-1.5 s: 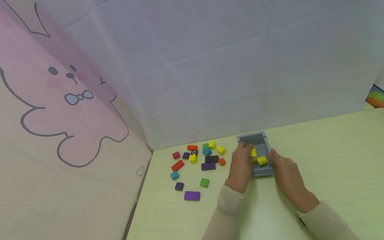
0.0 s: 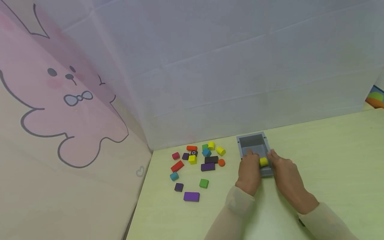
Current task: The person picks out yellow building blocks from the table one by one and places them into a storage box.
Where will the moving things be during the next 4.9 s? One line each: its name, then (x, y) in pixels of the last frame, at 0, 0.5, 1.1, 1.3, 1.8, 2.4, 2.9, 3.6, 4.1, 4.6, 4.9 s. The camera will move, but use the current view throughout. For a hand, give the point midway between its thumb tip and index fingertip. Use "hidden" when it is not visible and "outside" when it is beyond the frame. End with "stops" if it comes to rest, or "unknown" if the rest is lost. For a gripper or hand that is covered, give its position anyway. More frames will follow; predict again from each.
left hand: (255, 163) (256, 163) (257, 162) (258, 162) (258, 162) (258, 162) (254, 161) (230, 153) (209, 156) (197, 156) (194, 157)

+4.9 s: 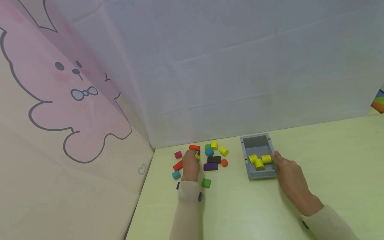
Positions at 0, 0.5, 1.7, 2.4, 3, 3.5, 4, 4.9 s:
yellow cube block: (197, 157) (197, 158) (197, 157) (201, 156) (208, 155) (216, 153) (229, 152) (242, 150)
left hand: (197, 156) (195, 158) (196, 157) (200, 156) (207, 155) (215, 154) (227, 153) (240, 149)

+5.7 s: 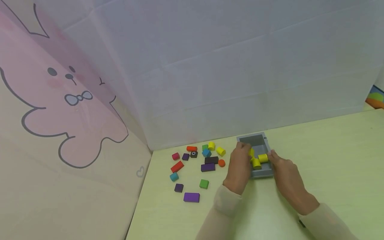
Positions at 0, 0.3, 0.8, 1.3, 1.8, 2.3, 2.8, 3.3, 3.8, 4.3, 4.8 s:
yellow cube block: (251, 153) (257, 156) (265, 158) (266, 161) hidden hidden hidden hidden hidden (261, 161) (261, 161)
left hand: (250, 151) (256, 155) (263, 159) (265, 160) (265, 162) (264, 162) (263, 161) (264, 161) (262, 161) (253, 152) (234, 148)

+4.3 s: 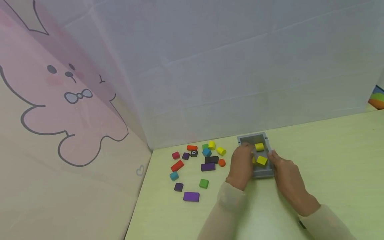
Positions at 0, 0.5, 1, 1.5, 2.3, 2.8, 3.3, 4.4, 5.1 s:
yellow cylinder block: (221, 151) (221, 151) (221, 151) (223, 150) (223, 152) (224, 154) (224, 152) (234, 146) (248, 146)
left hand: (253, 152) (235, 148) (222, 148) (222, 149) (222, 156) (222, 154) (223, 151) (234, 145) (248, 146)

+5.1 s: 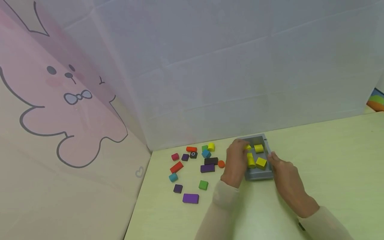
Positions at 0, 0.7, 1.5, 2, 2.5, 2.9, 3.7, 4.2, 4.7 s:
yellow cylinder block: (248, 147) (260, 151) (264, 152) (264, 153) hidden hidden hidden hidden hidden
left hand: (248, 148) (259, 152) (263, 156) (262, 154) (261, 155) (262, 155) (262, 156) (262, 158) (261, 154)

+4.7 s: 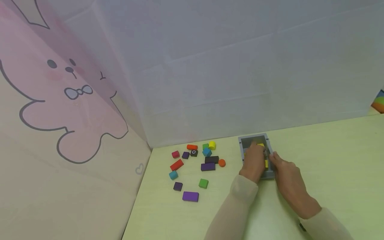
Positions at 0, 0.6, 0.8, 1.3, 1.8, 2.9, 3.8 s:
left hand: (262, 154) (257, 145) (250, 144) (229, 142) (218, 145) (213, 145) (214, 147)

